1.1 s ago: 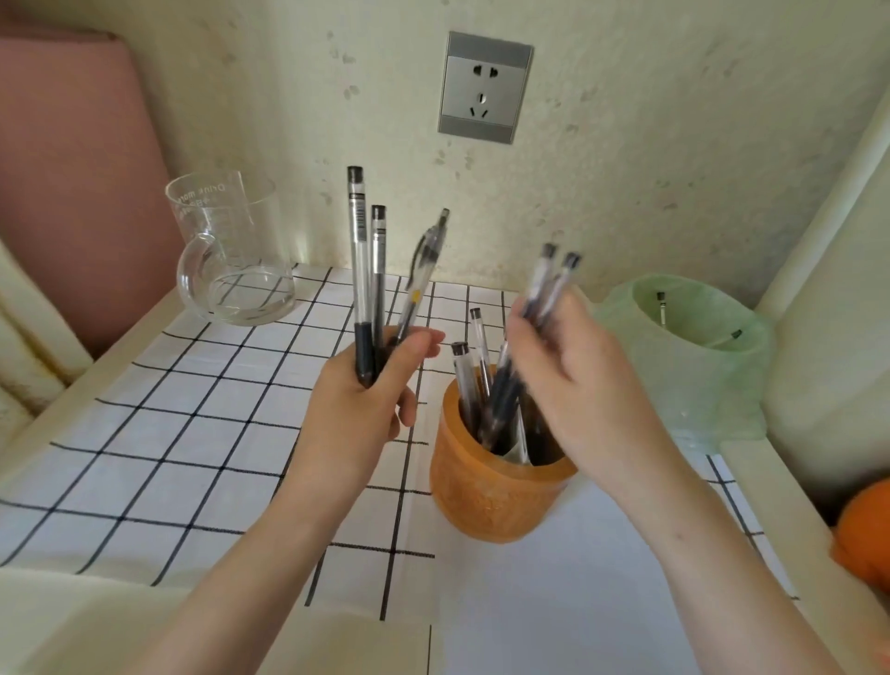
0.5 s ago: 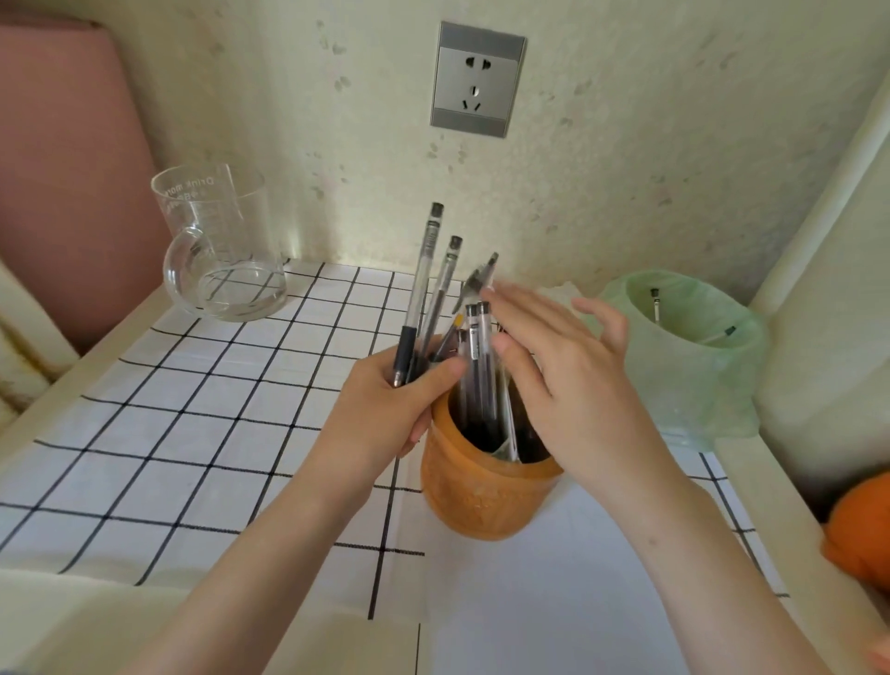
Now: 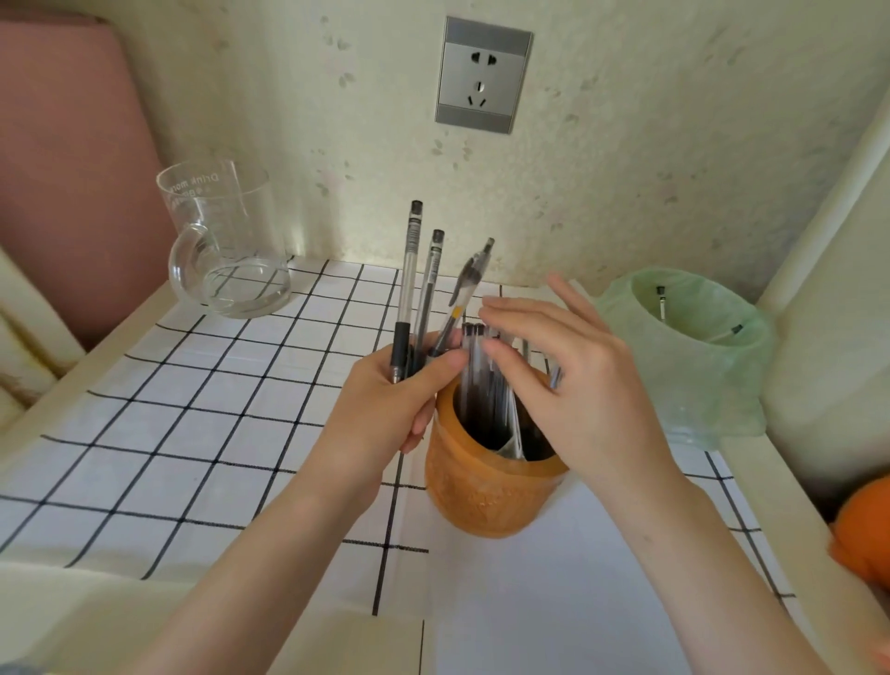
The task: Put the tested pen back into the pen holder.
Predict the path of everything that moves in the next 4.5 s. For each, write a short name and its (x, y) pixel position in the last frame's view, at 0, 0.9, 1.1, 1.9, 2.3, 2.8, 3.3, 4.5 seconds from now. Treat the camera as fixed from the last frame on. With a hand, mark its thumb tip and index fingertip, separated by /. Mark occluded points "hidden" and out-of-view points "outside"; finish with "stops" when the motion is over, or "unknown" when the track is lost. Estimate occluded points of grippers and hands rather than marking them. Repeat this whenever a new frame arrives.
clear pen with black grip: (406, 298) (468, 291) (417, 259) (436, 293) (415, 293) (427, 296) (535, 316) hidden
pair of pens, one retractable: (441, 317) (509, 322) (557, 316) (477, 377) hidden hidden hidden hidden
left hand: (459, 347)/(465, 362) (515, 374)/(529, 430) (461, 324)/(496, 351) (434, 312)/(461, 358) (425, 322)/(458, 336) (434, 325)/(464, 329) (503, 376)/(511, 365) (453, 366)/(456, 325)
right hand: (488, 335)/(480, 305) (488, 297)/(464, 325) (564, 253)/(536, 296) (486, 320)/(498, 241) (486, 335)/(464, 311) (472, 348)/(455, 311) (538, 270)/(510, 299) (475, 364)/(442, 327)

